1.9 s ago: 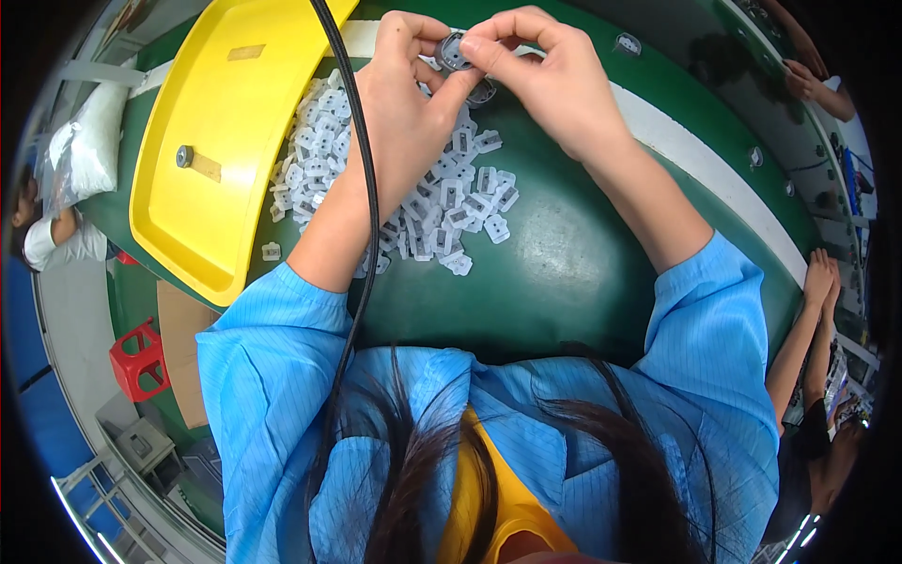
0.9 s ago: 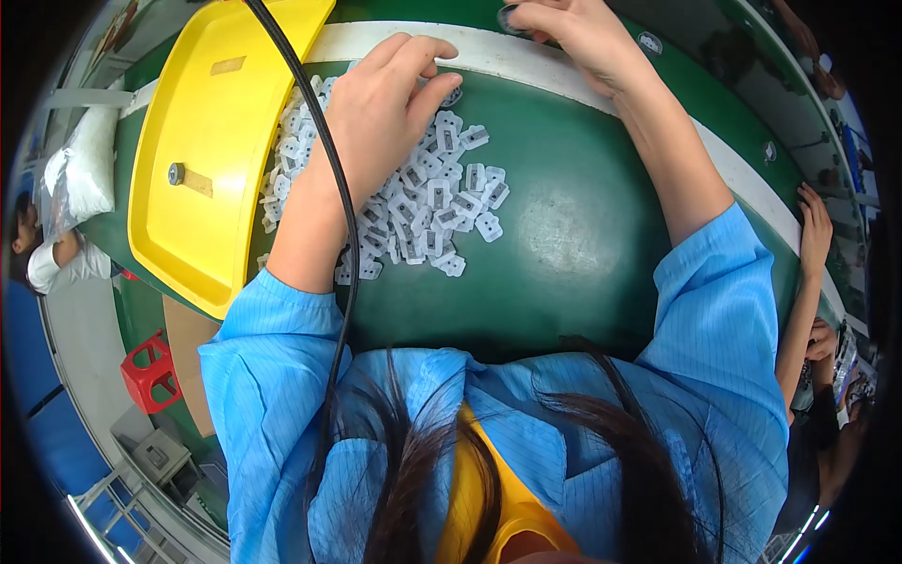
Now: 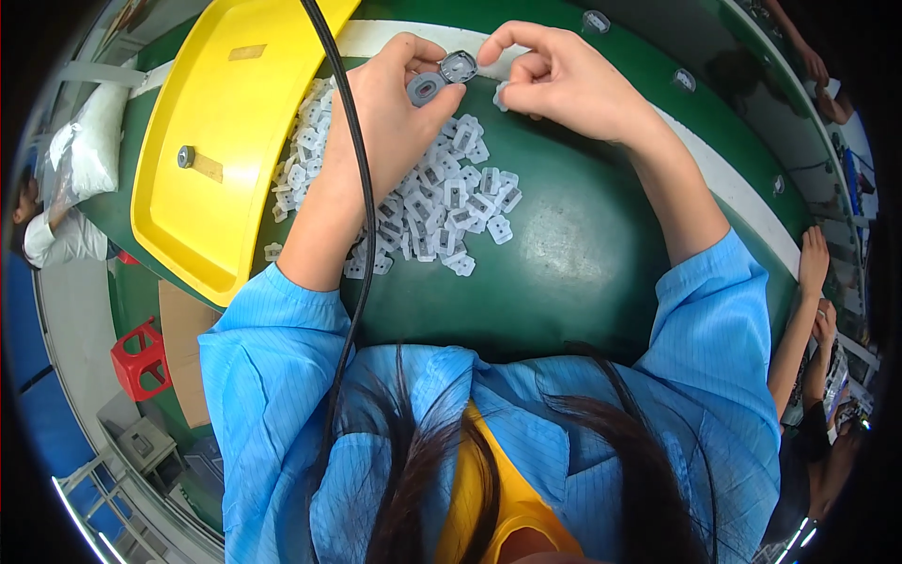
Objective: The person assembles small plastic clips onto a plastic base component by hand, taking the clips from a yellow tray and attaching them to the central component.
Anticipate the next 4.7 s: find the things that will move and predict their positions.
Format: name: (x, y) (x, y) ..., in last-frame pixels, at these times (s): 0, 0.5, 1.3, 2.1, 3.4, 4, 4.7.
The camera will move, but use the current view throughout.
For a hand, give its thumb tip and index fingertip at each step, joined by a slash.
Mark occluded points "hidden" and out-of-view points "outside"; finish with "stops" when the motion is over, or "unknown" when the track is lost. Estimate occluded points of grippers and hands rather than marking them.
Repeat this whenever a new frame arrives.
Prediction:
round gray plastic base: (458, 65) (466, 54) (494, 70) (492, 54) (540, 35) (584, 17) (584, 17)
round gray plastic base: (424, 87) (439, 82) (463, 89) (453, 70) (465, 67) (452, 52) (485, 72)
small white plastic clip: (502, 96) (465, 50) hidden hidden hidden hidden hidden
small white plastic clip: hidden hidden hidden hidden hidden (471, 143) (479, 67)
left hand: (455, 92)/(434, 61) (473, 81)/(449, 42) (490, 88)/(483, 55) (471, 82)/(470, 43) (482, 89)/(467, 50) (463, 77)/(447, 38) (491, 85)/(482, 47)
right hand: (502, 102)/(503, 91) (485, 49)/(490, 44) (493, 63)/(485, 57) (496, 63)/(503, 47) (539, 34)/(535, 26) (484, 140)/(493, 119) (490, 63)/(486, 51)

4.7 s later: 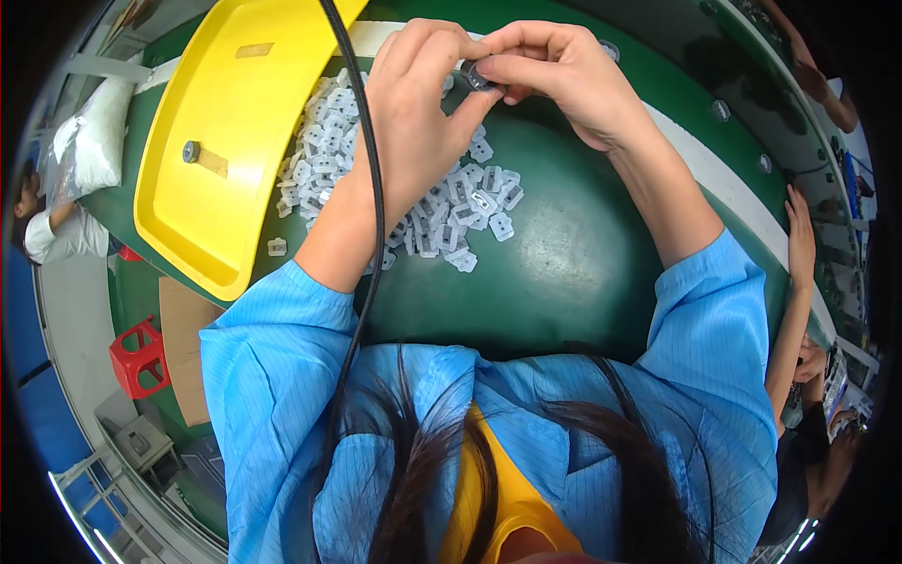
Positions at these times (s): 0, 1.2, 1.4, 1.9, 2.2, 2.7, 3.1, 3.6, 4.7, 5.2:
yellow plastic tray: (233, 131) (233, 131) (233, 131) (241, 100) (238, 94) (210, 241) (220, 346) (217, 400) (262, 466) (257, 413)
round gray plastic base: (479, 75) (516, 80) (574, 24) hidden hidden hidden hidden hidden hidden hidden
round gray plastic base: (192, 151) (192, 151) (192, 151) (192, 151) (178, 151) hidden hidden hidden hidden (211, 420)
left hand: (485, 87)/(476, 51) (503, 114)/(504, 65) (467, 92)/(467, 53) (227, 215)/(188, 240) (190, 221)/(179, 218) (168, 415)/(148, 386) (241, 479)/(223, 460) (249, 477)/(237, 464) (293, 512)/(289, 503) (302, 477)/(285, 470)
right hand: (484, 66)/(481, 54) (510, 79)/(502, 63) (564, 29)/(573, 7) (557, 6)/outside (551, 6)/outside outside (483, 3)/outside outside outside outside

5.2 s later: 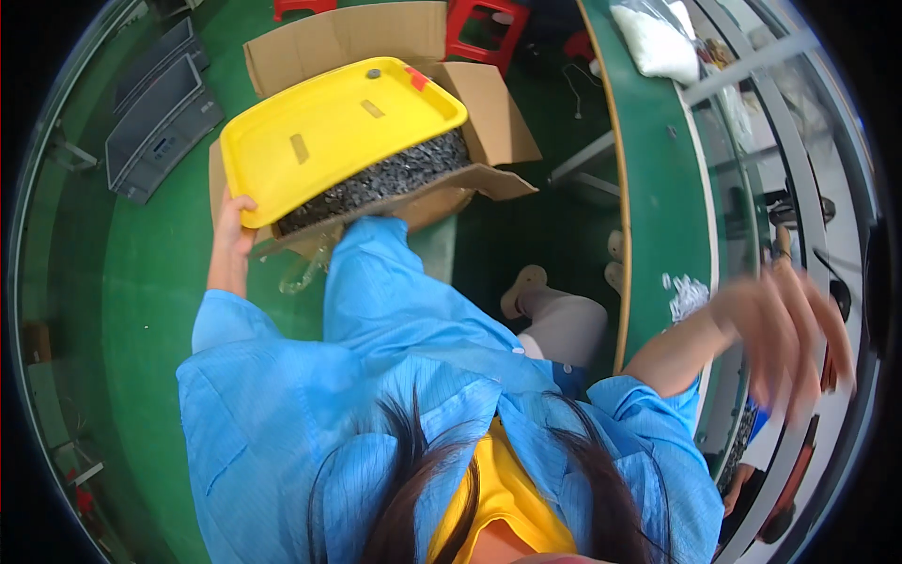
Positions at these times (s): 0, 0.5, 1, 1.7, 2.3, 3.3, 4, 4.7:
yellow plastic tray: (338, 133) (381, 157) (394, 213) (393, 209) (384, 208) (374, 189) (364, 150) (369, 144)
heap of gray plastic bases: (388, 176) (388, 176) (388, 176) (388, 176) (358, 111) (355, 87) (364, 41) (369, 22)
left hand: (254, 198)/(249, 168) (293, 176)/(300, 172) (320, 240)/(324, 249) (323, 223)/(326, 220) (312, 209)/(319, 219) (295, 186)/(297, 184) (291, 173)/(306, 175) (275, 163)/(304, 172)
right hand: (819, 365)/(823, 368) (457, 132)/(466, 122) (465, 183)/(468, 187) (454, 182)/(454, 184) (440, 176)/(446, 182) (432, 127)/(431, 126) (452, 116)/(443, 123) (459, 100)/(448, 117)

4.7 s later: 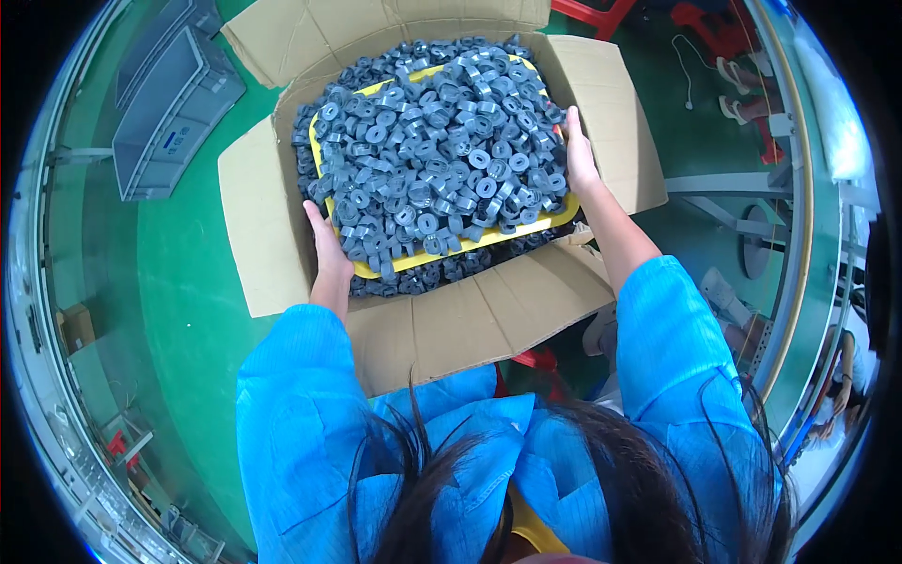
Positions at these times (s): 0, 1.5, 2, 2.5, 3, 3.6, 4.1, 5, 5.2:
yellow plastic tray: (440, 166) (425, 137) (421, 117) (436, 127) (449, 149) (432, 134) (441, 128) (409, 134) (409, 134)
heap of gray plastic bases: (437, 155) (425, 126) (422, 103) (435, 111) (457, 131) (437, 123) (448, 117) (409, 127) (409, 127)
left hand: (304, 202)/(348, 199) (268, 193)/(306, 184) (248, 174)/(295, 153) (257, 145)/(298, 127) (287, 131)/(349, 125) (308, 133)/(337, 166) (422, 5)/outside (442, 28)/(461, 19) outside
right hand: (577, 110)/(554, 123) (581, 96)/(548, 96) (582, 88)/(541, 83) (597, 123)/(582, 93) (635, 117)/(624, 106) (627, 110)/(619, 114) (626, 109)/(616, 111) (666, 143)/(661, 144) (665, 158)/(661, 157)

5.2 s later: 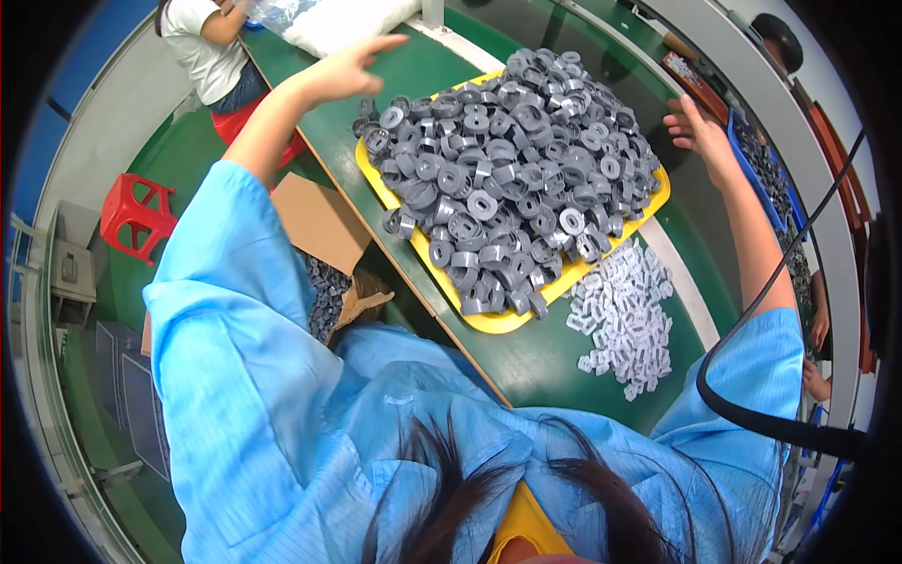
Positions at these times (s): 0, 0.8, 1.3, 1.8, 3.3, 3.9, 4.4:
yellow plastic tray: (507, 190) (507, 190) (507, 190) (507, 190) (494, 193) (495, 174) (495, 174)
heap of gray plastic bases: (507, 176) (507, 176) (507, 176) (507, 176) (498, 179) (493, 164) (493, 164)
round gray plastic base: hidden (248, 173) (250, 258) hidden (655, 311) (656, 303) (657, 296)
round gray plastic base: hidden hidden (246, 268) hidden (633, 322) hidden hidden
left hand: (381, 92)/(416, 44) (233, 165)/(246, 154) (246, 239)/(255, 228) (568, 266)/(596, 242) (648, 320)/(664, 294) (605, 326)/(623, 301) (656, 307)/(655, 265)
right hand: (684, 98)/(672, 108) (701, 179)/(677, 163) (708, 278)/(693, 257) (684, 414)/(680, 400) (655, 171)/(644, 168) (649, 273)/(631, 261) (703, 314)/(692, 301)

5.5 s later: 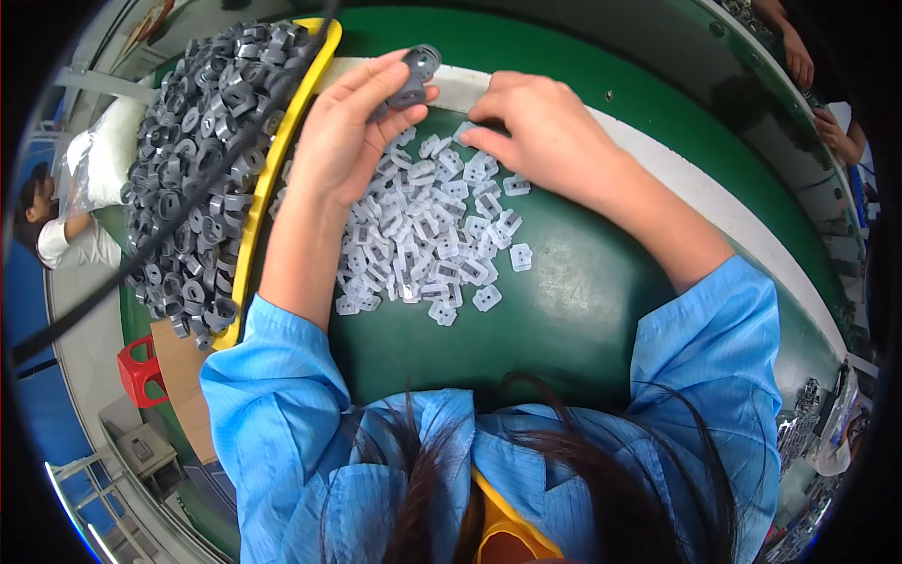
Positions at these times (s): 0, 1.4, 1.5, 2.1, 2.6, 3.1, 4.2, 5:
round gray plastic base: (421, 61) (441, 100) (448, 103) (507, 31) (551, 37) stops
round gray plastic base: (406, 92) (413, 112) (422, 115) (406, 69) (441, 95) (433, 80) (470, 61) hidden
round gray plastic base: (381, 109) (394, 129) (408, 131) (374, 95) (403, 110) (409, 106) (412, 88) (424, 91)
small white plastic clip: (516, 185) (516, 185) (516, 185) (516, 185) (511, 185) (430, 82) hidden hidden
left hand: (396, 68)/(412, 57) (455, 113)/(455, 70) (457, 118)/(464, 78) (437, 89)/(424, 54) (453, 120)/(439, 77) (456, 100)/(420, 68) (411, 81)/(410, 61) (445, 112)/(414, 76)
right hand: (476, 135)/(482, 119) (456, 98)/(460, 98) (470, 110)/(468, 102) (513, 30)/(515, 24) (534, 188)/(513, 176) (444, 85)/(450, 80) (475, 68)/(477, 50) (457, 99)/(463, 97)

